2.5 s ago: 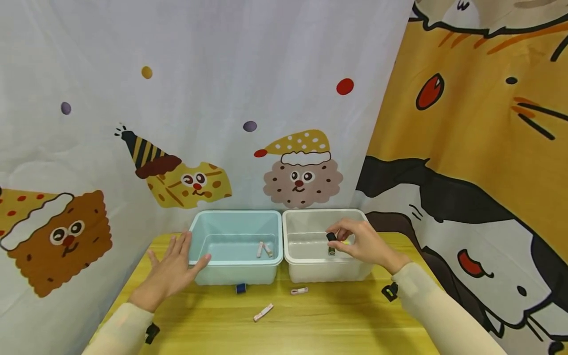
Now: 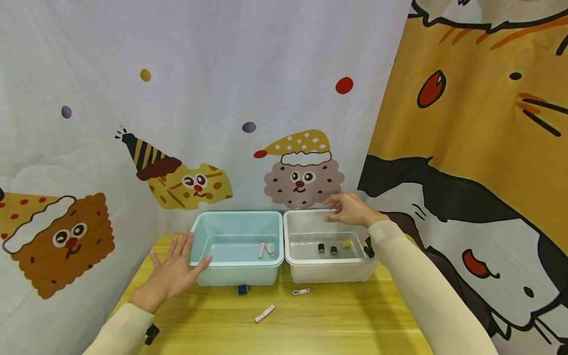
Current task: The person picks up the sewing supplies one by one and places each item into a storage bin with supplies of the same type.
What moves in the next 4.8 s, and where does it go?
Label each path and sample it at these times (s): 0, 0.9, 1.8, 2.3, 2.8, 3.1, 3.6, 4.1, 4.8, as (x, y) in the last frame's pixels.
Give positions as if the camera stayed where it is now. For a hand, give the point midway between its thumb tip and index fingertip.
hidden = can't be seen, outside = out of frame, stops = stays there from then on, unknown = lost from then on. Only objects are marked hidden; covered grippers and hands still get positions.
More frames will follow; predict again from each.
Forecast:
right hand: (326, 212) (327, 217) (325, 235) (325, 250) (322, 264) (318, 271) (308, 291) (300, 300) (299, 301)

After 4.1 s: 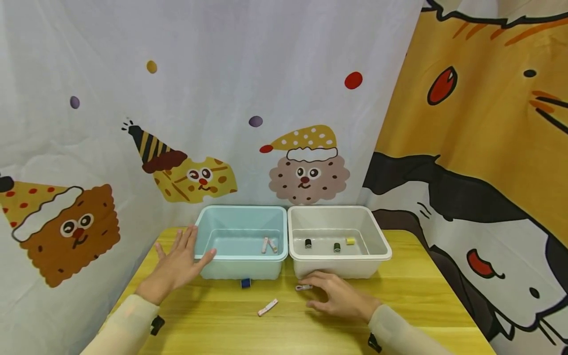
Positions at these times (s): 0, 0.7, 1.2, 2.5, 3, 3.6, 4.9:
small pink and white clip: (304, 287) (305, 291) (305, 294) (301, 289) (296, 283) (291, 263) (272, 228)
right hand: (304, 295) (302, 296) (300, 299) (299, 295) (293, 287) (289, 267) (271, 230)

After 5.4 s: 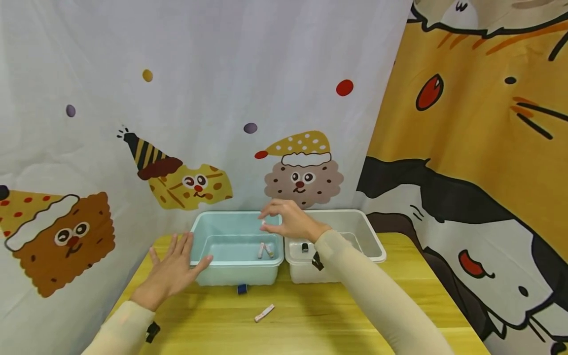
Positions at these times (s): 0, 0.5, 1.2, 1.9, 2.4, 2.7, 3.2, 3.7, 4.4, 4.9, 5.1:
small pink and white clip: (264, 223) (256, 218) (252, 214) (245, 257) stops
right hand: (260, 226) (253, 221) (248, 217) (250, 218) (254, 225) (256, 232) (260, 247) (263, 267) (265, 297) (263, 311) (262, 315)

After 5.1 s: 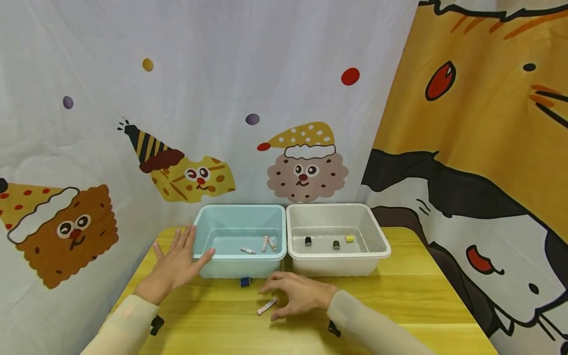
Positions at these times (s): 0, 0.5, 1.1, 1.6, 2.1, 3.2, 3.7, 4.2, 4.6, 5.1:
long pink and white clip: (267, 307) (267, 306) (264, 305) (264, 304) (262, 300) (254, 290) (251, 278) (248, 257) (250, 244) (252, 233)
right hand: (265, 308) (265, 311) (267, 308) (266, 306) (265, 302) (259, 294) (256, 281) (252, 261) (253, 248) (255, 237)

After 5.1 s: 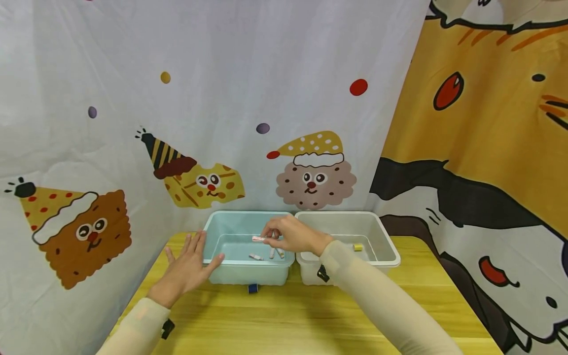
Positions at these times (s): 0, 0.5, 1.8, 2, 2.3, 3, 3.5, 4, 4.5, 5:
long pink and white clip: (261, 240) (261, 229) (263, 214) (264, 249) stops
right hand: (264, 243) (264, 232) (262, 216) (262, 214) (261, 215) (261, 225) (260, 238) (261, 255) (261, 274) (255, 293)

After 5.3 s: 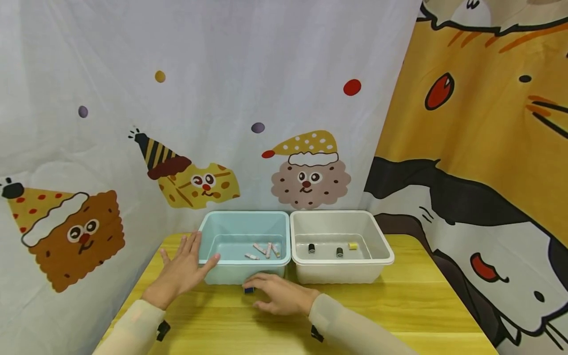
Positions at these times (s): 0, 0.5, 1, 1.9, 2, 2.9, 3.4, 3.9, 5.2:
blue thread spool: (248, 289) (247, 290) (255, 306) (259, 306) (259, 305) (266, 293) (275, 279) (291, 258) (317, 223)
right hand: (248, 297) (245, 301) (248, 310) (254, 313) (254, 310) (263, 299) (271, 287) (287, 265) (314, 227)

